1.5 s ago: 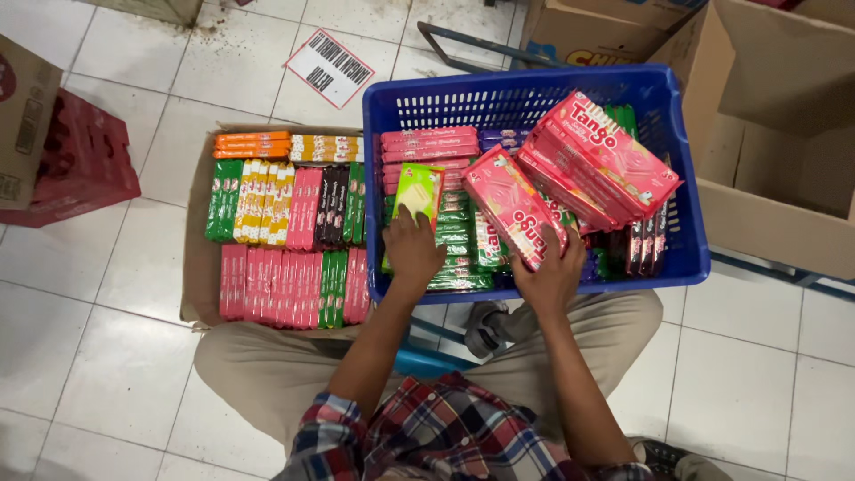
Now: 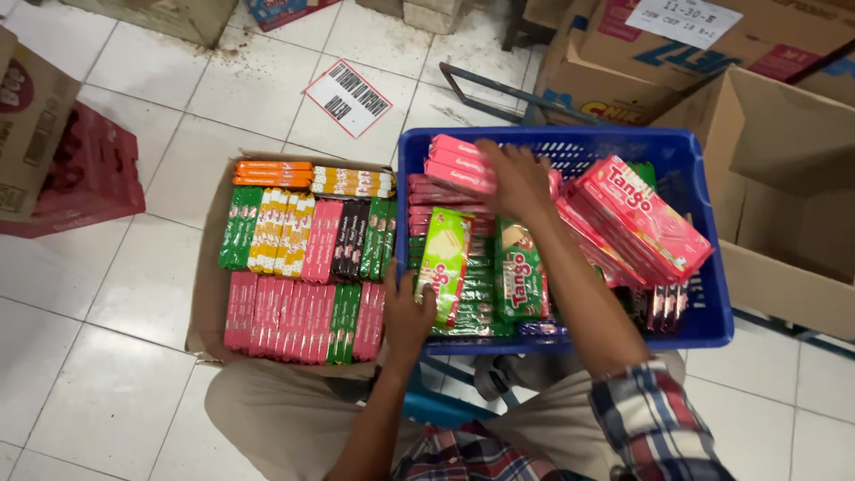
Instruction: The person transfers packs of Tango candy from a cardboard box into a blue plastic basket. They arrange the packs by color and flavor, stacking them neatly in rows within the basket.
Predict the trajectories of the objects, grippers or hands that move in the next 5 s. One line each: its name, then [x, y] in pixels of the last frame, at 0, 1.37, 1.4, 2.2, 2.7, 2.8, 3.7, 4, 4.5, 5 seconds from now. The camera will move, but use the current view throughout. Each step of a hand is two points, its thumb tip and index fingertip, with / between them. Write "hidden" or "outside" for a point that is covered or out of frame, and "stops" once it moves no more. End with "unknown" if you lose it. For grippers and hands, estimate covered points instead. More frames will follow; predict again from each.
lime green Tango wafer bundle: [444, 261] [444, 263] [444, 265] [441, 262] [441, 261] [440, 262] [447, 246] [447, 246] [447, 246] [443, 237]
dark green Tango wafer bundle: [521, 267] [523, 258] [524, 258] [531, 287] stops
pink Tango wafer bundle: [648, 216] [648, 216] [648, 216] [648, 216] [613, 220] [602, 235] [560, 290] [554, 297] [588, 263] [584, 272]
pink Tango wafer bundle: [619, 243] [619, 243] [619, 243] [619, 243] [590, 243] [576, 250] [609, 228] stops
left hand: [426, 287]/[416, 273] [423, 290]/[420, 278] [423, 290]/[420, 278] [437, 298]/[431, 287] [451, 308]/[437, 285] [456, 319]/[441, 281] [435, 311]/[423, 288] [431, 310]/[423, 292] [424, 309]/[418, 287] [410, 313]/[392, 282]
right hand: [478, 202]/[478, 145] [498, 286]/[529, 240] [498, 287]/[528, 240] [588, 265]/[602, 236] [601, 252]/[629, 192] [591, 274]/[619, 213] [556, 308]/[562, 257] [563, 314]/[565, 261] [565, 278]/[575, 248] [408, 252]/[418, 231]

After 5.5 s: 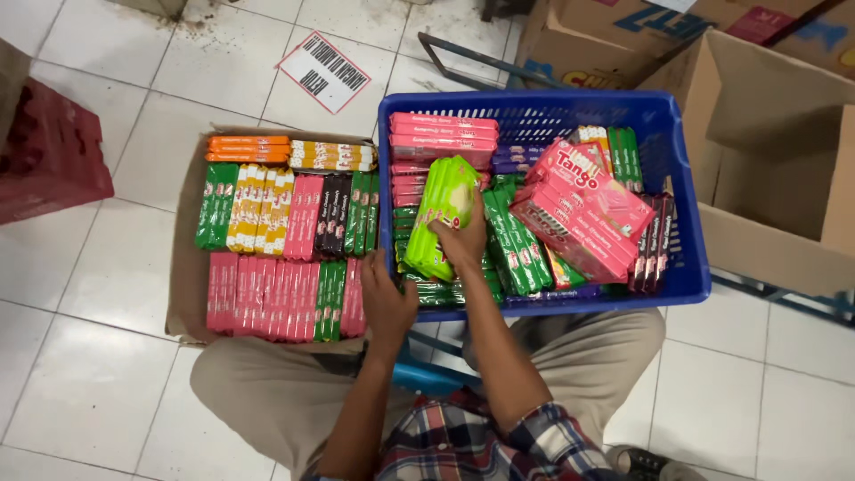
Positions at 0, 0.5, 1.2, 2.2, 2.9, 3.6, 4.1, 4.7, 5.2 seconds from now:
lime green Tango wafer bundle: [442, 216] [450, 179] stops
dark green Tango wafer bundle: [516, 238] [516, 238] [516, 238] [516, 238] [516, 238] [564, 245] [637, 257] stops
pink Tango wafer bundle: [572, 232] [572, 232] [573, 223] [450, 286] [454, 295] [490, 292] stops
pink Tango wafer bundle: [596, 188] [596, 188] [596, 188] [596, 188] [596, 188] [596, 188] [596, 188] [564, 207] [499, 226]
blue plastic basket: [541, 203] [540, 203] [541, 201] [547, 200] [546, 200] [549, 200] [542, 205] [563, 206] [563, 206]
left hand: [406, 285]/[383, 251] [407, 283]/[383, 252] [410, 286]/[385, 249] [394, 291]/[385, 259] [398, 294]/[385, 263] [448, 289]/[446, 271] [461, 290]/[457, 278] [504, 262]/[491, 226] [477, 261]/[485, 200]
right hand: [428, 224]/[475, 185] [433, 181]/[483, 183] [562, 250]/[588, 203] [459, 302]/[450, 264] [466, 296]/[463, 270] [513, 270]/[533, 237] [545, 225]/[572, 202] [580, 242]/[593, 187] [539, 259]/[606, 202]

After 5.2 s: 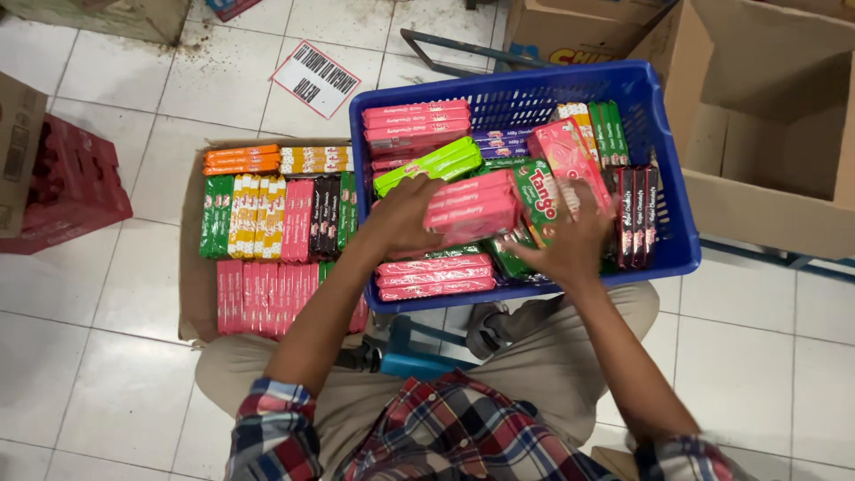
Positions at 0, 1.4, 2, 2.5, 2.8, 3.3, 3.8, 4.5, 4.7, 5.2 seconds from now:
lime green Tango wafer bundle: [427, 166] [427, 166] [427, 166] [427, 166] [427, 166] [427, 166] [430, 170] [416, 186] [422, 193] [430, 203]
pink Tango wafer bundle: [461, 210] [431, 232] [427, 218] [445, 221] [435, 237] stops
left hand: [442, 246]/[446, 185] [425, 260]/[440, 210] [421, 247]/[445, 192] [443, 246]/[455, 201] [439, 262]/[439, 221] [463, 278]/[461, 230] [434, 203]/[425, 153] [422, 211]/[435, 163] [426, 218]/[434, 174] [436, 226]/[444, 184]
right hand: [499, 239]/[552, 175] [544, 252]/[567, 237] [545, 253]/[566, 240] [545, 254]/[565, 241] [546, 253]/[563, 243] [547, 253]/[562, 244] stops

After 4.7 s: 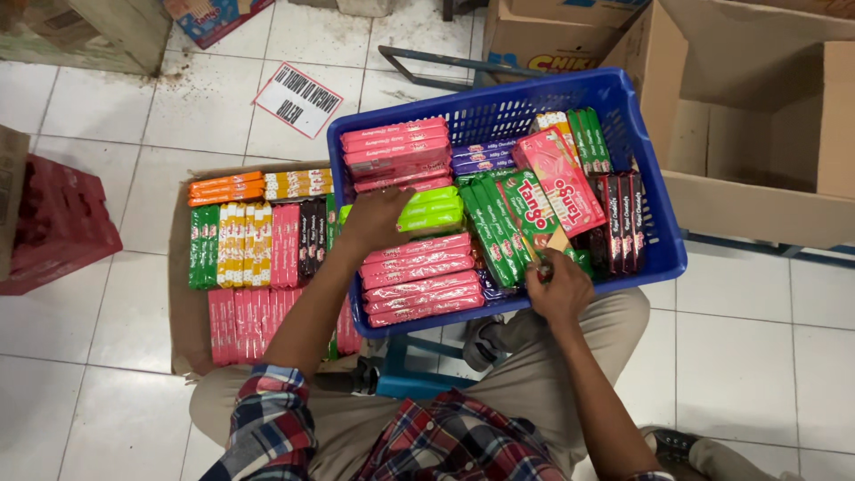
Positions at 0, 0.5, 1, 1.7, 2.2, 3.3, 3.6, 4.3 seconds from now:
dark green Tango wafer bundle: [496, 230] [496, 230] [496, 230] [496, 230] [496, 230] [494, 209] [495, 212] [416, 175]
left hand: [410, 237]/[414, 192] [420, 244]/[425, 202] [424, 245]/[431, 209] [428, 240]/[428, 197] [413, 250]/[417, 208] [522, 226]/[491, 187] [522, 222]/[479, 181] [410, 204]/[438, 158]

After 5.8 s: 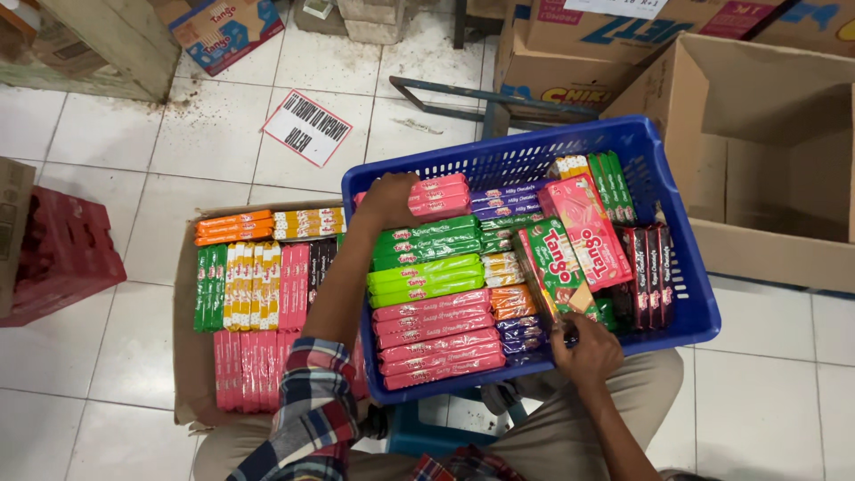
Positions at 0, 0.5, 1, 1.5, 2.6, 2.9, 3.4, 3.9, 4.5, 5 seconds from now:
dark green Tango wafer bundle: [556, 269] [555, 269] [539, 269] [516, 286] [553, 334] stops
pink Tango wafer bundle: [585, 231] [585, 231] [585, 231] [585, 231] [585, 231] [585, 231] [582, 229] [553, 241] [559, 239] [547, 295]
left hand: [421, 225]/[417, 188] [438, 235]/[432, 202] [439, 335]/[419, 298] [464, 376]/[446, 347] [463, 376]/[447, 348] [461, 376]/[447, 347] [471, 366]/[468, 334] stops
right hand: [556, 326]/[561, 319] [555, 327]/[561, 315] [524, 319]/[573, 268] [502, 307]/[532, 250] [528, 329]/[539, 315] [513, 342]/[525, 321] [558, 252]/[576, 226] [545, 256]/[563, 206] [540, 266]/[550, 220] [513, 313]/[503, 281]

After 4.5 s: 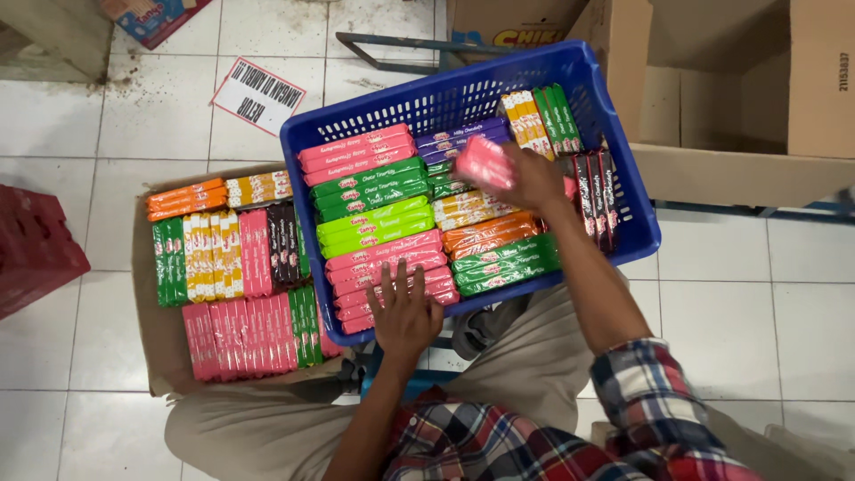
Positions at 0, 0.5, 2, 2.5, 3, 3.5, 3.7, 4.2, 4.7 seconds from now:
pink Tango wafer bundle: [508, 171] [501, 229] stops
dark green Tango wafer bundle: [302, 240] [302, 240] [302, 240] [307, 309] [292, 310] [290, 331] [380, 265] [493, 188] [486, 199]
left hand: [429, 299]/[419, 267] [429, 301]/[419, 268] [319, 286]/[320, 291] [331, 318]/[305, 299] [323, 316]/[298, 297] [313, 352]/[265, 302] [351, 309]/[333, 268] [403, 307]/[374, 286] [397, 308]/[373, 287]
right hand: [490, 199]/[497, 153] [469, 248]/[459, 220] [327, 338]/[326, 321] [326, 337]/[322, 320] [325, 337]/[324, 320] [331, 339]/[332, 275] [404, 285]/[413, 217] [510, 209]/[485, 167] [464, 215]/[457, 183]

